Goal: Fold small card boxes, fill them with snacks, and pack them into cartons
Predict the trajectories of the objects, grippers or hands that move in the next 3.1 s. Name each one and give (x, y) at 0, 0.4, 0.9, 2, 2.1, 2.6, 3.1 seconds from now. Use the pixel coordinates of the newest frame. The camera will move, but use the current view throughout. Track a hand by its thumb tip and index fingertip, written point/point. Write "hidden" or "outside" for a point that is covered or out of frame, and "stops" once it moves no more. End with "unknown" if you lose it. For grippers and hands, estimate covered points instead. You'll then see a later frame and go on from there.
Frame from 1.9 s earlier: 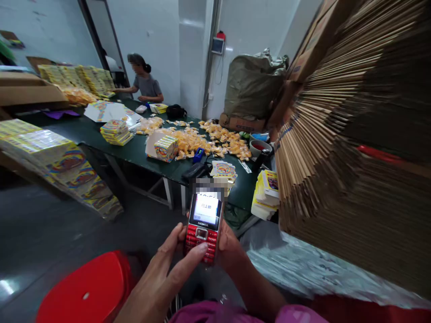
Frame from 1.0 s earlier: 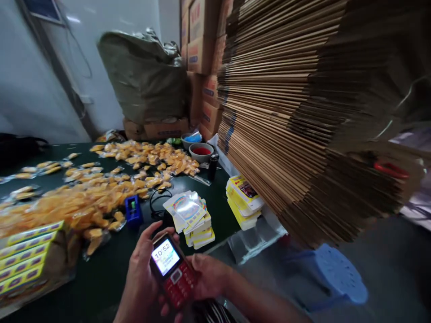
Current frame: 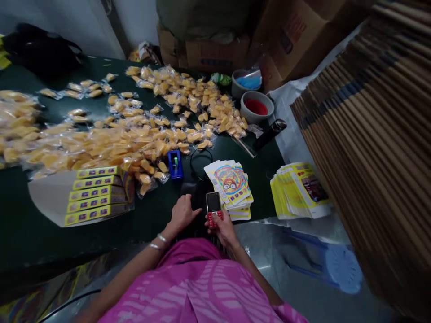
red keypad mobile phone: (214, 210) (200, 211) hidden hidden hidden hidden hidden
small black bag with strap: (194, 196) (192, 194) (187, 196) (188, 203) (188, 203) (188, 200) (191, 204)
left hand: (197, 209)/(191, 199) (194, 203)/(191, 201) (191, 203)/(190, 203) (199, 221)/(201, 222) (200, 222)/(202, 222) (204, 217)/(202, 217) (182, 185)/(183, 189)
right hand: (212, 213)/(212, 212) (200, 207)/(201, 212) (190, 205)/(189, 204) (201, 213)/(200, 218) (201, 212)/(200, 218) (203, 212)/(202, 218) (204, 231)/(205, 235)

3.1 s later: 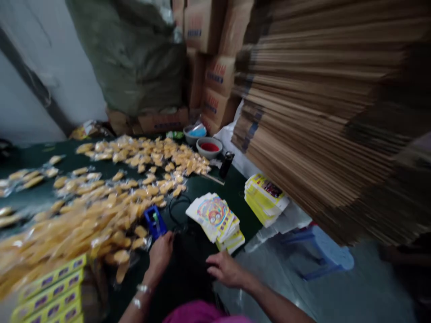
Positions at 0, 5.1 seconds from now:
small black bag with strap: (189, 251) (210, 151)
left hand: (172, 238)/(174, 243) outside
right hand: (210, 271)/(213, 274) outside

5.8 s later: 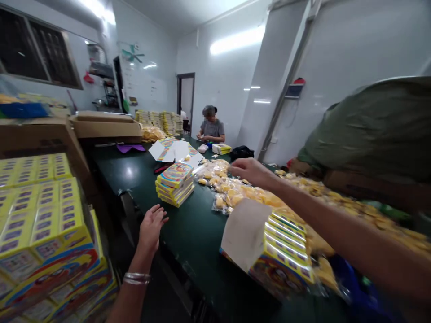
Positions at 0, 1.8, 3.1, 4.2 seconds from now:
small yellow snack box: (176, 198) (169, 194) (161, 213) (166, 205)
small yellow snack box: (176, 193) (176, 197) (173, 214) (177, 208)
small yellow snack box: (175, 187) (184, 200) (185, 216) (188, 212)
small yellow snack box: (175, 181) (192, 201) (196, 216) (198, 212)
small yellow snack box: (175, 174) (200, 200) (206, 212) (209, 209)
left hand: (160, 206)/(159, 202) (175, 190)/(174, 196) (164, 234)/(161, 224) (170, 227)/(165, 220)
right hand: (225, 168)/(227, 174) (197, 196)/(196, 203) (189, 233)/(204, 213) (191, 219)/(214, 195)

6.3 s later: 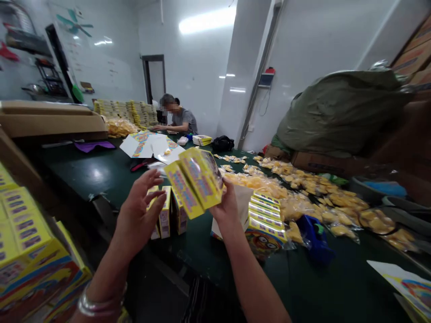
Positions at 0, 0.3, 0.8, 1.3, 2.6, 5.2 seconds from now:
small yellow snack box: (154, 215) (154, 215) (154, 215) (154, 215) (154, 215) (117, 228)
small yellow snack box: (165, 214) (165, 214) (165, 214) (165, 214) (165, 214) (134, 229)
small yellow snack box: (179, 215) (179, 215) (179, 215) (179, 215) (179, 215) (137, 224)
small yellow snack box: (185, 188) (205, 195) (202, 171) (208, 160) (202, 176) (159, 227)
small yellow snack box: (203, 178) (218, 182) (214, 151) hidden (211, 168) (174, 225)
left hand: (166, 193)/(156, 168) (200, 196)/(213, 152) (201, 155)/(202, 138) (186, 140)/(189, 141) (208, 196)/(197, 170) unknown

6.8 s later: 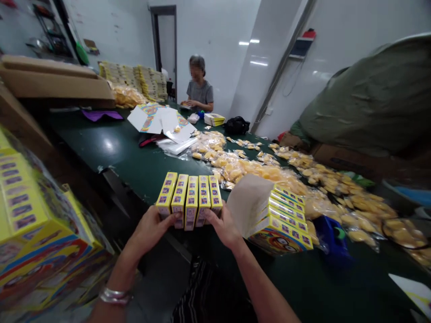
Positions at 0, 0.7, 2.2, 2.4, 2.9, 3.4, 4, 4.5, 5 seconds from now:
small yellow snack box: (166, 195) (172, 207) (226, 248) (217, 243) (221, 244) (216, 242) (233, 219) (232, 219) (238, 217)
small yellow snack box: (180, 198) (184, 206) (239, 238) (229, 235) (235, 237) (229, 234) (244, 210) (242, 212) (251, 206)
small yellow snack box: (192, 200) (194, 205) (253, 229) (241, 225) (250, 228) (242, 226) (250, 200) (251, 203) (257, 195)
small yellow snack box: (204, 198) (202, 204) (264, 215) (250, 213) (259, 216) (247, 209) (254, 190) (257, 190) (257, 184)
small yellow snack box: (215, 195) (200, 205) (265, 204) (250, 200) (258, 200) (244, 193) (247, 180) (255, 179) (271, 176)
left hand: (180, 212)/(179, 203) (170, 224)/(168, 199) (232, 258)/(217, 212) (228, 250)/(217, 210) (226, 242)/(219, 208) (227, 235)/(219, 205) (223, 217)/(221, 204) (230, 226)/(219, 205) (239, 225)/(228, 201)
right hand: (203, 207)/(208, 198) (204, 204)/(208, 200) (260, 228)/(267, 190) (246, 221)/(250, 189) (257, 218)/(262, 186) (236, 212)/(239, 186) (249, 178)/(251, 181) (240, 245)/(239, 199) (270, 225)/(266, 189)

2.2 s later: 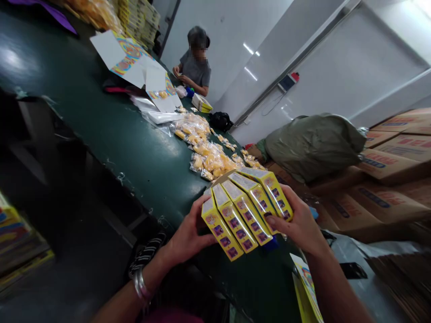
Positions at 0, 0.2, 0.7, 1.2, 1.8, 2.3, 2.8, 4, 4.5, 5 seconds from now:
small yellow snack box: (220, 230) (209, 225) (215, 225) (206, 224) (220, 206) (222, 206) (230, 204) (210, 197) (206, 199) (205, 199)
small yellow snack box: (234, 222) (223, 218) (231, 220) (220, 218) (232, 200) (232, 200) (240, 197) (223, 197) (221, 200) (222, 201)
small yellow snack box: (249, 214) (236, 211) (246, 214) (235, 212) (240, 192) (242, 194) (247, 189) (228, 189) stops
small yellow snack box: (261, 205) (246, 202) (257, 205) (243, 198) (245, 184) (250, 185) (250, 180) (234, 183) (240, 185) (241, 179)
small yellow snack box: (275, 195) (258, 190) (269, 191) (250, 184) (248, 174) (258, 174) (267, 176) (249, 177) (257, 176) (257, 176)
left hand: (222, 238)/(211, 197) (216, 232)/(206, 196) (217, 225)/(212, 193) (214, 219)/(206, 192) (215, 202)/(206, 191) (220, 211)/(205, 191) (226, 212)/(216, 189) (218, 207)/(206, 186) (214, 209)/(203, 188) (213, 209)/(203, 188)
right hand: (261, 214)/(264, 186) (248, 207)/(251, 182) (257, 206)/(262, 182) (240, 199)/(241, 177) (246, 173)/(241, 176) (228, 228)/(238, 188) (257, 214)/(260, 185) (249, 177)/(249, 171) (244, 193)/(239, 187) (247, 180)/(245, 177)

